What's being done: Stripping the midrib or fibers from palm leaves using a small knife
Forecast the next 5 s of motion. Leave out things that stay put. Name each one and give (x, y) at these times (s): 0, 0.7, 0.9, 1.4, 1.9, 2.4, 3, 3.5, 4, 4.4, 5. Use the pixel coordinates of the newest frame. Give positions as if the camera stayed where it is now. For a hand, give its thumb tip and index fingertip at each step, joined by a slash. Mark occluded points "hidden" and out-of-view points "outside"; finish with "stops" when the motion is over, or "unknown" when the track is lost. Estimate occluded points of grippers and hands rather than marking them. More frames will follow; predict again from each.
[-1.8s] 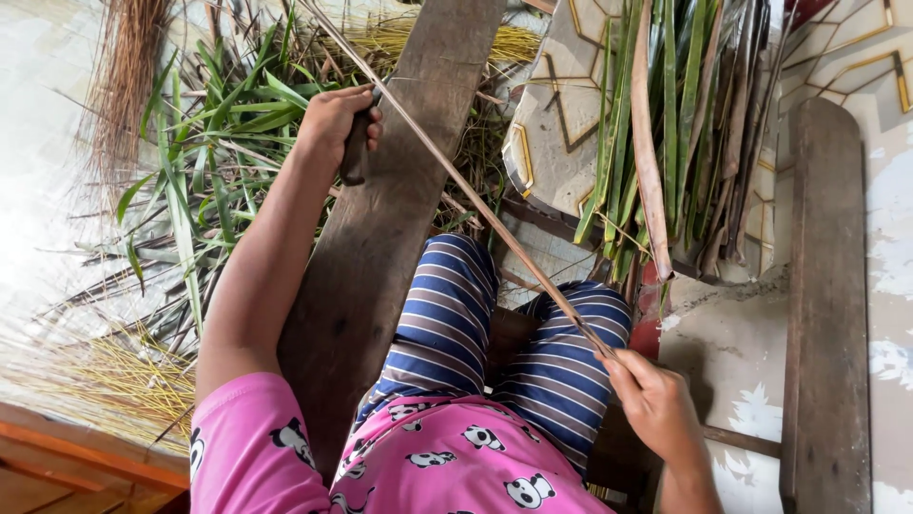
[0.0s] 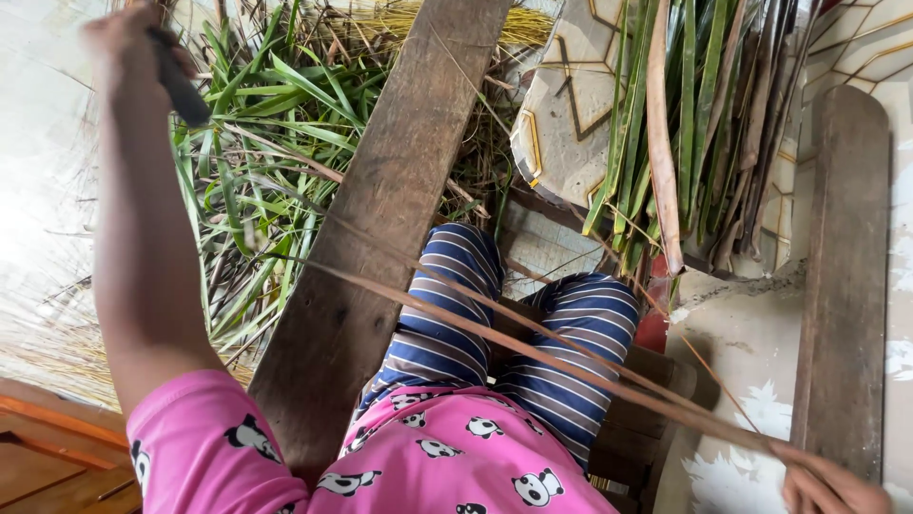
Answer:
small knife with dark wooden handle: (171, 74) (456, 254) (453, 245) (455, 243) (452, 237) (453, 234) (381, 175) (427, 214) (422, 201) (414, 203) (404, 204)
thin brown palm midrib: hidden (455, 203) (458, 195) (457, 194) (628, 211) (756, 295) (523, 213) (455, 158) (446, 162) (438, 149) (431, 147)
dry tan palm leaf blade: hidden (354, 151) (385, 123) (405, 129) (393, 147) (398, 148) (302, 145) (312, 143) stops
left hand: (162, 8)/(161, 18) (495, 223)/(482, 246) (488, 216)/(475, 229) (485, 218)/(472, 232) (479, 209)/(472, 230) (476, 201)/(470, 218) (361, 122)/(389, 132) (442, 174)/(454, 156) (429, 164)/(438, 143) (428, 166)/(437, 146) (426, 167)/(435, 151)

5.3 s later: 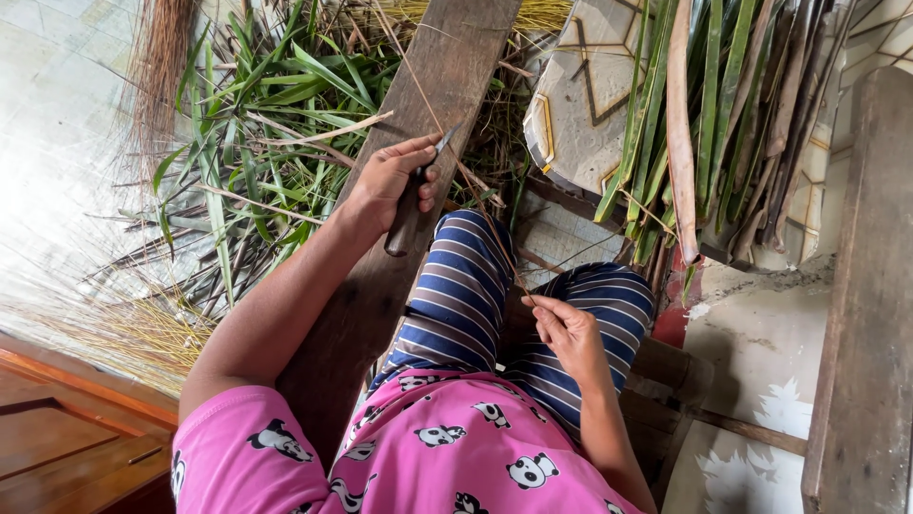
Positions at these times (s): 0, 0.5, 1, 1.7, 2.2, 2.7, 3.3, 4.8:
small knife with dark wooden handle: (417, 188) (407, 180) (372, 143) (418, 178) (449, 202) (450, 204) (444, 196) (426, 183)
thin brown palm midrib: (448, 143) (475, 199) (512, 245) (506, 243) (513, 192) (486, 173) (477, 168) (471, 181)
left hand: (436, 151)/(443, 135) (424, 143)/(432, 124) (380, 103)/(390, 86) unknown
right hand: (537, 311)/(525, 303) (603, 370)/(587, 359) (663, 427)/(644, 424) (671, 457)/(653, 455) (599, 364)/(587, 356) (560, 336)/(552, 328) (563, 320)/(560, 305) (572, 354)/(565, 341)

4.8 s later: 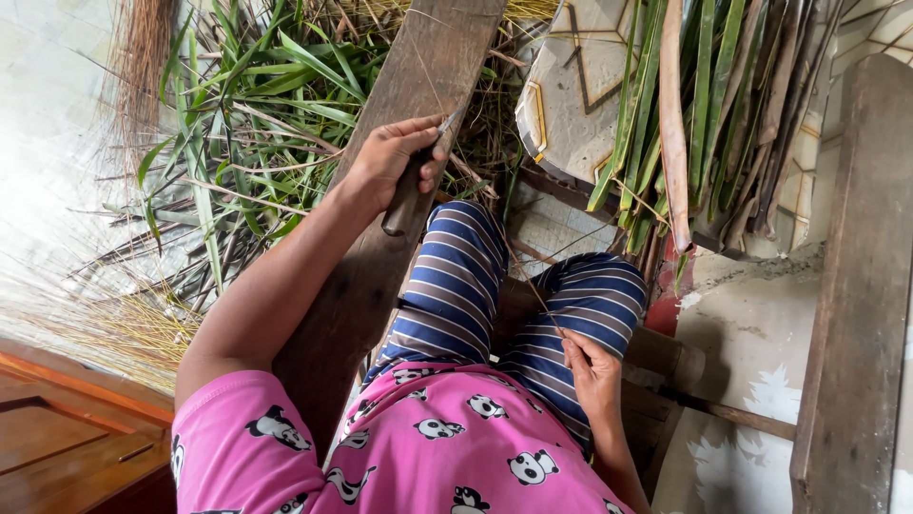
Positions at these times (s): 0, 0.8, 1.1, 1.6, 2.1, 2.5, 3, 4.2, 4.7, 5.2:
small knife with dark wooden handle: (418, 170) (389, 152) (395, 157) (405, 165) (388, 149) (360, 132) (251, 62) (419, 184) stops
thin brown palm midrib: (464, 168) (467, 191) (471, 189) (467, 179) (482, 203) (499, 215) (505, 226) (442, 121) (438, 118) (437, 115)
left hand: (440, 132)/(446, 120) (409, 111)/(412, 111) (418, 118)/(423, 119) (431, 129)/(429, 130) (408, 110)/(411, 111) (369, 88)/(377, 81) (244, 7)/(240, 9) (446, 151)/(449, 147) stops
right hand: (566, 342)/(559, 329) (580, 350)/(577, 336) (584, 354)/(582, 339) (582, 351)/(579, 336) (614, 365)/(610, 351) (647, 379)/(645, 367) (668, 403)/(667, 392) (490, 225)/(480, 217) (473, 211)/(467, 205) (475, 217)/(468, 210)

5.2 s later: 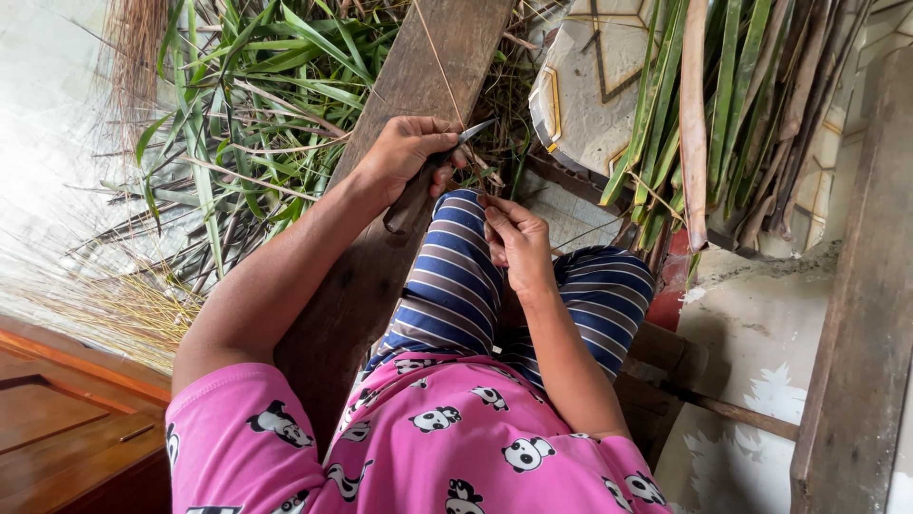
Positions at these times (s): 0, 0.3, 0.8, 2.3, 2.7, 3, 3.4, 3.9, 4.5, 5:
small knife with dark wooden handle: (428, 171) (428, 173) (424, 160) (416, 154) (420, 156) (425, 159) (420, 152) (424, 156) (418, 152) (412, 143)
thin brown palm midrib: (451, 100) (454, 105) (461, 132) (478, 165) (474, 136) (443, 98) (440, 92) (447, 99) (464, 130) (487, 179)
left hand: (458, 138)/(462, 133) (459, 139)/(463, 135) (450, 124)/(454, 118) (440, 116)/(447, 113) (443, 117)/(451, 108) (451, 124)/(457, 115) (448, 118)/(452, 110) (452, 125)/(456, 116) (445, 113)/(452, 111) (424, 102)/(433, 97)
right hand: (487, 208)/(479, 200) (490, 221)/(482, 211) (516, 270)/(507, 260) (585, 341)/(574, 329) (566, 293)/(558, 282) (510, 206)/(503, 196) (499, 186)/(494, 172) (501, 200)/(498, 182) (531, 248)/(531, 231) (589, 320)/(588, 306)

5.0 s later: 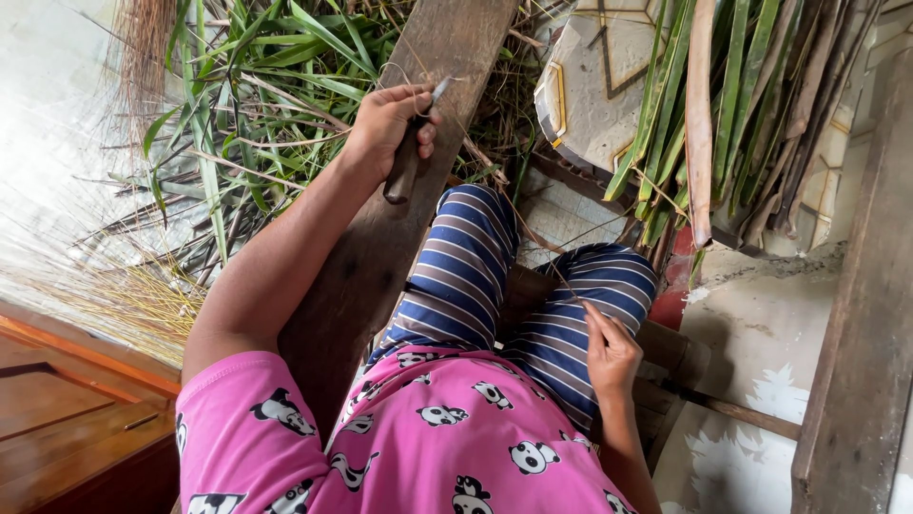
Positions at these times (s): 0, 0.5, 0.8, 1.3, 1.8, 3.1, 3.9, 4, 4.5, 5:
small knife with dark wooden handle: (414, 137) (416, 141) (416, 148) (412, 140) (411, 138) (412, 142) (421, 146) (409, 133) (400, 116) outside
thin brown palm midrib: (488, 174) (464, 123) (445, 99) (445, 103) (468, 146) (455, 109) (473, 147) (479, 159) (508, 196) (554, 196)
left hand: (426, 96)/(436, 91) (440, 105)/(449, 115) (446, 112)/(450, 112) (439, 105)/(442, 104) (435, 99)/(438, 98) (440, 107)/(449, 97) (443, 105)/(450, 97) (432, 97)/(440, 89) (410, 68)/(426, 66) outside
right hand: (589, 316)/(587, 302) (550, 257)/(552, 241) (515, 191)/(514, 175) (516, 213)/(514, 195) (561, 276)/(561, 259) (505, 226)/(500, 215) (564, 312)/(561, 299) (572, 320)/(569, 305) (637, 377)/(633, 364) (646, 414)/(644, 402)

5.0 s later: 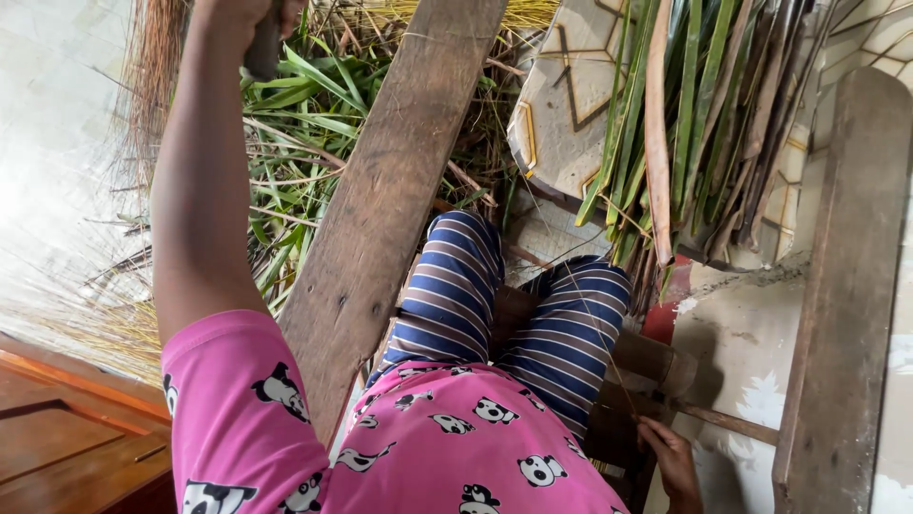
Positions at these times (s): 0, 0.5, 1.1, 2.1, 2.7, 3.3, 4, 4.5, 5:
small knife with dark wooden handle: (267, 31) hidden hidden hidden (272, 120) (401, 184) (404, 182) (398, 184) (397, 189)
thin brown palm midrib: (539, 214) (505, 237) (501, 222) (472, 149) (404, 103) (386, 71) (389, 82) (397, 89) (415, 132)
left hand: (341, 24)/(338, 30) (315, 82)/(288, 78) (287, 97)/(300, 104) (281, 201)/(286, 206) (280, 126)/(286, 114) (421, 157)/(428, 147) (420, 154)/(426, 144) (419, 157)/(426, 147) (416, 150)/(421, 142)
right hand: (639, 424)/(637, 412) (594, 386)/(583, 381) (565, 333)/(552, 325) (530, 305)/(519, 299) (473, 222)/(465, 217) (444, 171)/(443, 166) (438, 169)/(438, 161) (439, 175)/(438, 172) (469, 225)/(465, 225)

